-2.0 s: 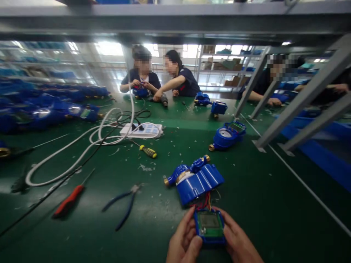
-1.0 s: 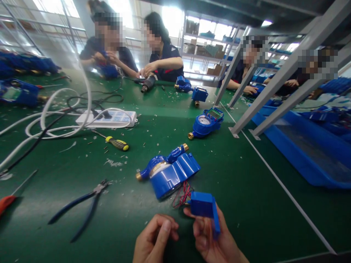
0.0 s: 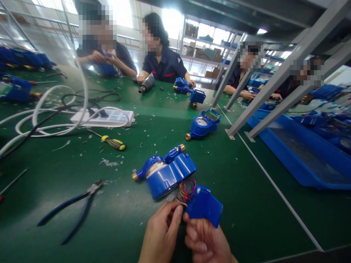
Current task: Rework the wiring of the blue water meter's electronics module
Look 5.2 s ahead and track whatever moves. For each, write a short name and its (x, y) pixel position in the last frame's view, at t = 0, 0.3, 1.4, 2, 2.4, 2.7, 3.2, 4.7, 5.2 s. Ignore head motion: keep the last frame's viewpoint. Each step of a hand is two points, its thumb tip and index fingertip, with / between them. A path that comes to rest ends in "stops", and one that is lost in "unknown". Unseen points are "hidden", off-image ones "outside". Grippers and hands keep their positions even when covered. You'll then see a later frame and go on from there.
blue electronics module with LCD and wires: (204, 207) (199, 207) (193, 212) (194, 209) (195, 210) (192, 210) (191, 205) (191, 222) (190, 223)
left hand: (182, 208)/(184, 210) (185, 199)/(185, 211) (177, 203)/(176, 217) (197, 224)/(186, 195) (187, 200)/(192, 200) (178, 214)/(181, 214) (179, 200)/(183, 200) (174, 209)/(178, 204) (175, 209)/(180, 209)
right hand: (197, 219)/(187, 220) (190, 217)/(181, 225) (180, 220)/(197, 192) (184, 217)/(198, 193) (184, 217)/(196, 195) (183, 217)/(192, 196) (185, 216)/(185, 206) (183, 206)/(180, 209) (183, 205)/(180, 211)

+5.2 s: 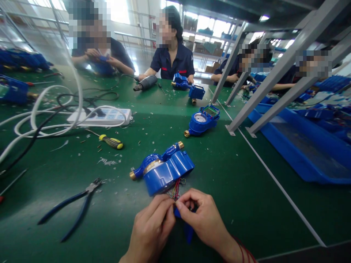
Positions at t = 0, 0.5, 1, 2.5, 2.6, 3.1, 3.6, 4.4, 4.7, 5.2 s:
blue electronics module with LCD and wires: (186, 221) (186, 221) (176, 214) (185, 221) stops
left hand: (171, 207)/(177, 207) (169, 209)/(173, 204) (169, 203)/(169, 216) (162, 209)/(165, 203) (161, 212)/(165, 207) (169, 215)/(173, 207) (165, 211)/(167, 210) (168, 219)/(172, 210) (168, 218)/(172, 209) (149, 207)/(151, 211)
right hand: (180, 203)/(177, 209) (179, 201)/(177, 206) (175, 206)/(174, 208) (175, 205)/(174, 208) (175, 205)/(174, 208) (179, 211)/(175, 213) (180, 211)/(177, 214) (179, 210)/(175, 210) (181, 211)/(175, 213) (182, 210)/(179, 211)

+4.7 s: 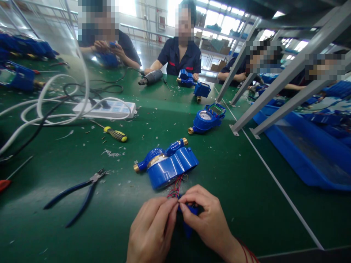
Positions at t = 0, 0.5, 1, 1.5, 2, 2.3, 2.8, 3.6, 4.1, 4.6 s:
blue electronics module with LCD and wires: (188, 218) (188, 217) (188, 217) (189, 216) (194, 214) (195, 214) (193, 213) (197, 210) stops
left hand: (171, 211)/(176, 203) (154, 199)/(156, 203) (173, 202)/(177, 200) (171, 222)/(179, 216) (177, 225)/(185, 211) (178, 225)/(187, 213) (180, 190)/(186, 182) (188, 189)/(190, 187) (188, 185)/(190, 186) (153, 193)/(149, 186)
right hand: (184, 205)/(179, 206) (186, 204)/(182, 205) (184, 199)/(184, 200) (187, 188)/(183, 188) (184, 187)/(184, 190) (187, 186)/(187, 193) (184, 192)/(184, 191) (189, 191)/(189, 193) (190, 189)/(190, 191) (185, 185)/(190, 189)

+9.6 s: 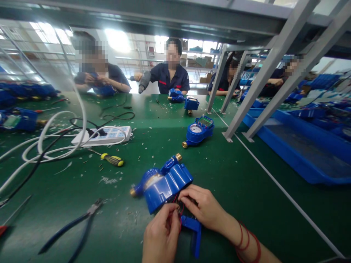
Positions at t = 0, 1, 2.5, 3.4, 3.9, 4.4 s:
left hand: (177, 212)/(179, 211) (178, 212)/(180, 212) (166, 231)/(165, 225) (175, 220)/(177, 225) (174, 223)/(177, 225) (172, 223)/(178, 218)
right hand: (183, 200)/(179, 202) (183, 201)/(177, 201) (197, 212)/(194, 214) (188, 222)/(189, 215) stops

